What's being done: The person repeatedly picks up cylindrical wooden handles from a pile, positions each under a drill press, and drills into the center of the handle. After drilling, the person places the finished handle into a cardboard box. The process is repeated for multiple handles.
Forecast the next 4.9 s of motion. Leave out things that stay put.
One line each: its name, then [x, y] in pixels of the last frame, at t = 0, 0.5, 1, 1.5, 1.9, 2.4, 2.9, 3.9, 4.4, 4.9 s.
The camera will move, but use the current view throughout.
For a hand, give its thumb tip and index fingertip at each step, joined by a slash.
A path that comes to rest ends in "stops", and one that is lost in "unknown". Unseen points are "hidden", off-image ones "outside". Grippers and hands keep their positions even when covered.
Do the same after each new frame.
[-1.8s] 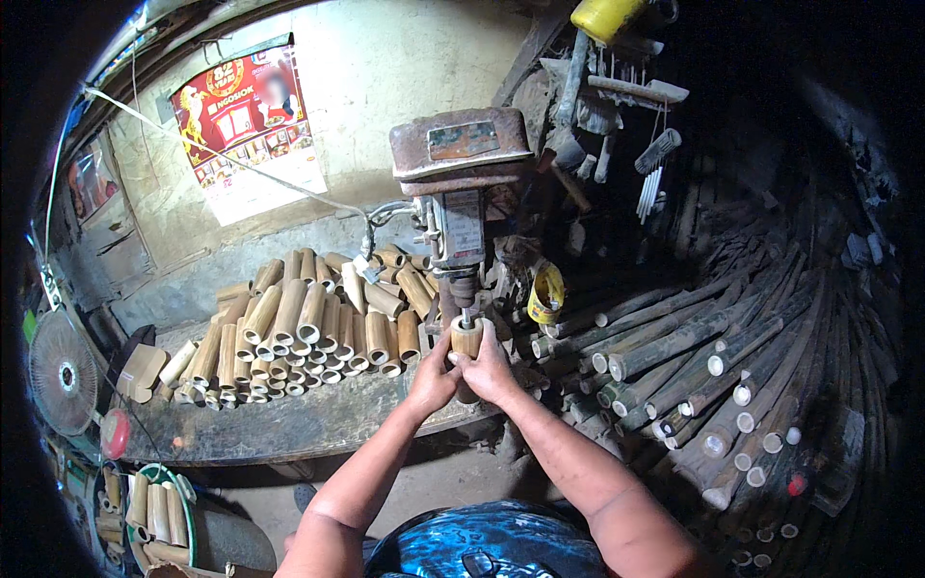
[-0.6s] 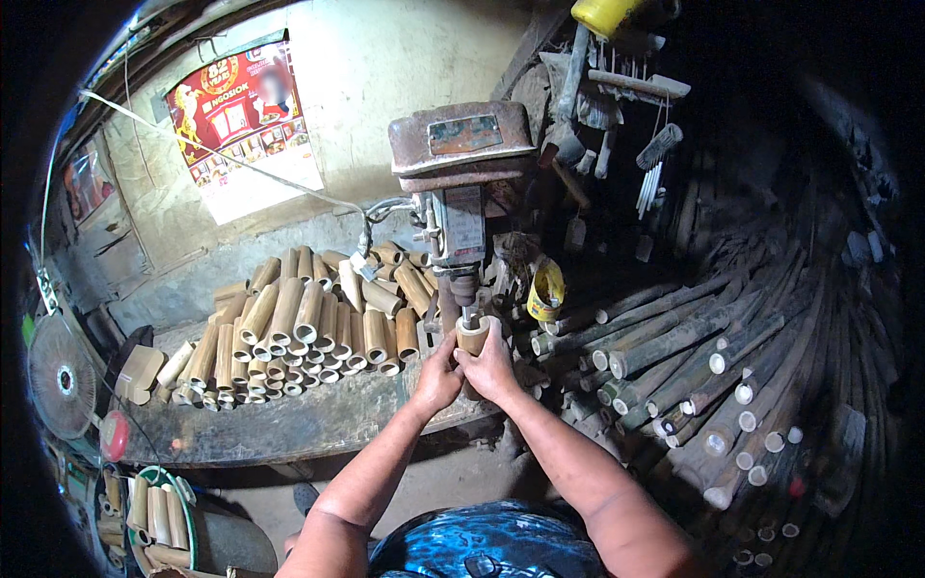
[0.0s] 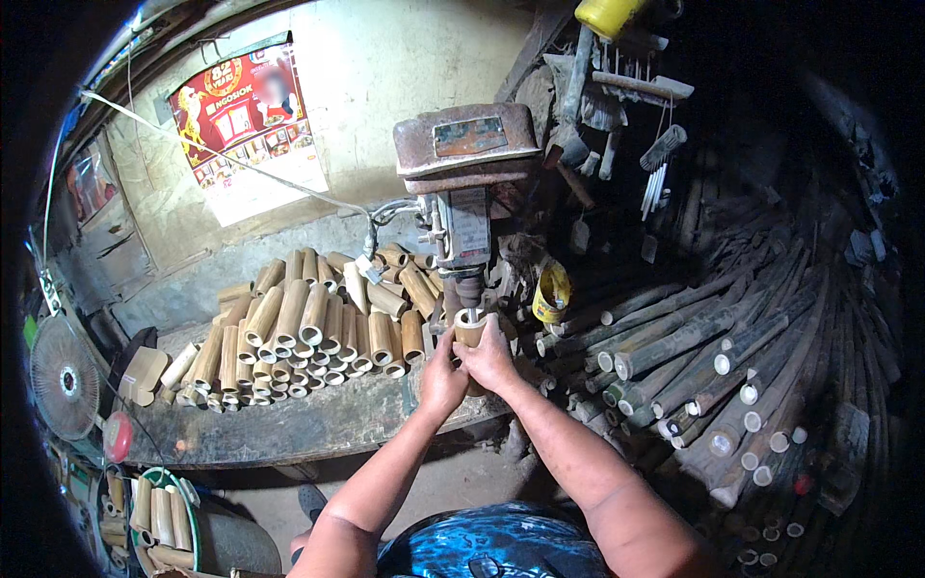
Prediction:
short bamboo tube: [468, 335] [470, 354] [504, 439] [473, 370] [470, 332] [476, 326] [468, 337] [464, 332] [482, 335] [471, 342]
left hand: [466, 364]/[453, 328] [468, 375]/[462, 337] [499, 454]/[507, 425] [477, 395]/[463, 350] [474, 360]/[454, 319] [477, 354]/[458, 313] [468, 367]/[451, 325] [467, 358]/[449, 319] [480, 352]/[465, 316] [470, 366]/[455, 328]
right hand: [455, 345]/[478, 321] [457, 363]/[480, 330] [503, 402]/[486, 423] [465, 383]/[468, 352] [457, 348]/[474, 314] [462, 338]/[482, 311] [454, 352]/[475, 322] [449, 343]/[475, 316] [466, 345]/[487, 317] [457, 356]/[480, 323]

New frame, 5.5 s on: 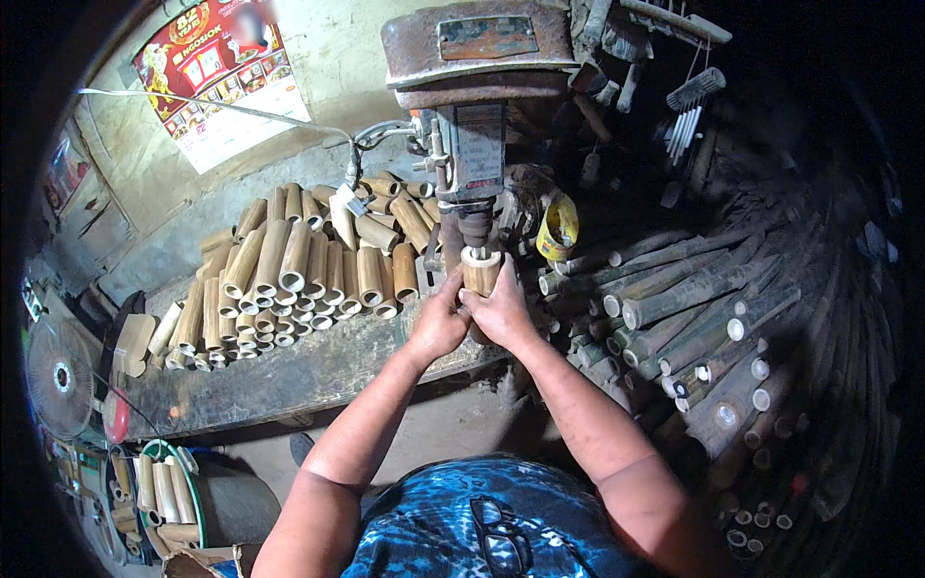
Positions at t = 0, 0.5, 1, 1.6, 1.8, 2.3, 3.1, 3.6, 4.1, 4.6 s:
short bamboo tube: [480, 277] [470, 287] [477, 297] [471, 275] [476, 286] [464, 278] [466, 296] [468, 269] [469, 302] [471, 278]
left hand: [471, 305]/[464, 263] [463, 315]/[454, 273] [468, 318]/[465, 277] [467, 297]/[459, 256] [470, 310]/[467, 272] [461, 300]/[454, 261] [462, 324]/[456, 280] [464, 296]/[455, 254] [466, 327]/[464, 290] [467, 308]/[457, 265]
right hand: [464, 292]/[496, 253] [454, 304]/[490, 261] [460, 309]/[497, 267] [452, 285]/[495, 245] [458, 299]/[492, 264] [447, 292]/[477, 258] [450, 312]/[481, 274] [451, 277]/[481, 252] [455, 312]/[481, 277] [455, 291]/[479, 260]

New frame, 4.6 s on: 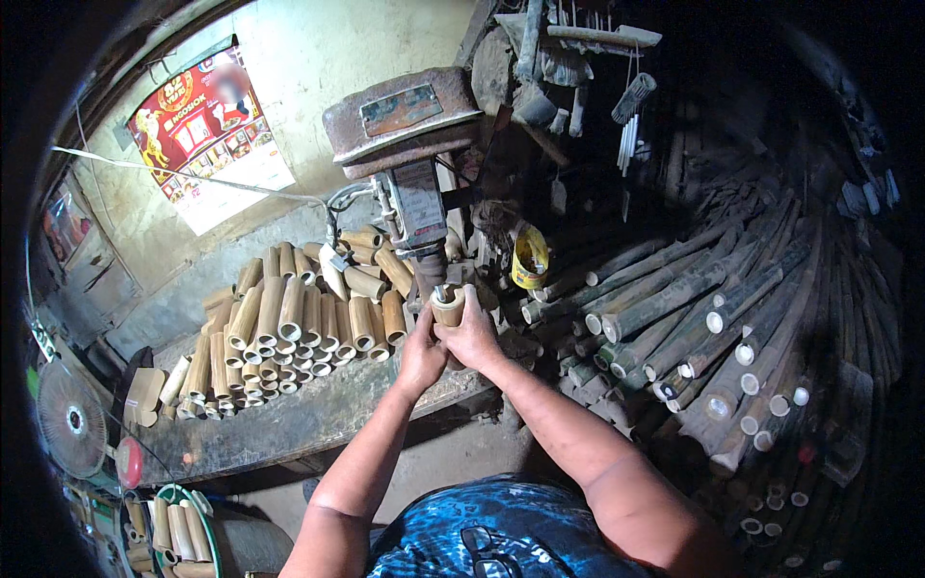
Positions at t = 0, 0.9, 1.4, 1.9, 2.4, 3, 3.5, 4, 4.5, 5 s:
short bamboo tube: [448, 314] [446, 369] [230, 466] outside hidden hidden hidden hidden hidden hidden
short bamboo tube: [269, 311] [269, 311] [269, 311] [269, 311] [269, 311] [263, 306] [444, 398] [455, 320] [441, 302] [457, 308]
left hand: [448, 341]/[435, 303] [446, 385]/[435, 354] [230, 455]/[208, 442] outside [234, 437]/[232, 436] [260, 340]/[263, 338] [422, 431]/[431, 430] [458, 350]/[440, 307] [442, 323]/[426, 292] [454, 324]/[440, 291]
right hand: [434, 327]/[452, 297] [429, 389]/[444, 347] [485, 427]/[491, 396] [488, 441]/[493, 419] [556, 431]/[561, 416] [578, 448]/[583, 429] [437, 412]/[446, 383] [447, 339]/[455, 301] [430, 320]/[450, 294] [447, 323]/[466, 294]

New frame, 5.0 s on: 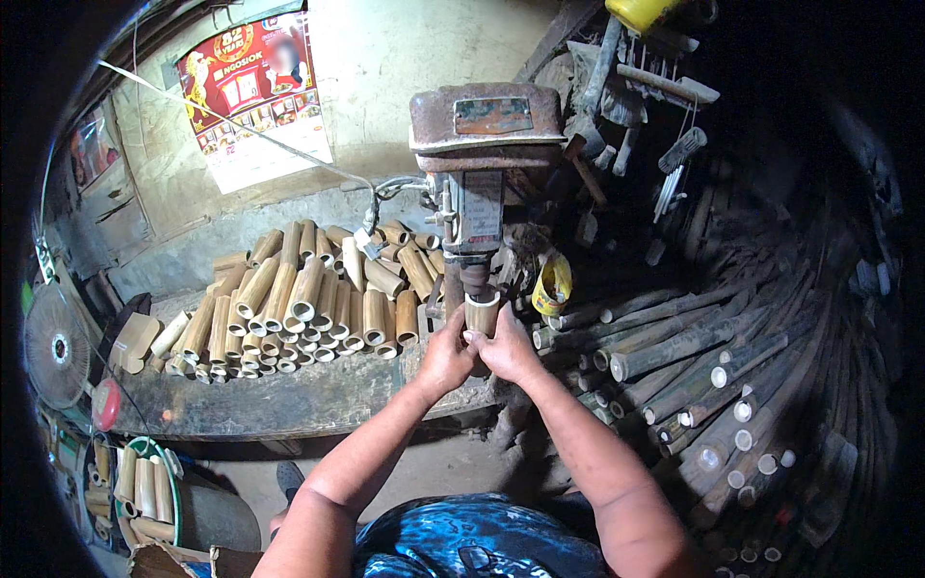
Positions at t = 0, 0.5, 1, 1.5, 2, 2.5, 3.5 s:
short bamboo tube: [481, 321] [461, 322] [480, 324] [463, 330] [477, 323] [462, 335] [461, 334]
left hand: [474, 336]/[466, 301] [456, 345]/[448, 312] [476, 349]/[469, 313] [458, 357]/[453, 323] [470, 346]/[468, 317] [456, 360]/[452, 325] [456, 358]/[452, 323]
right hand: [467, 334]/[490, 308] [447, 337]/[475, 310] [466, 338]/[493, 316] [455, 346]/[475, 324] [464, 342]/[495, 313] [452, 352]/[476, 322] [450, 349]/[481, 313]

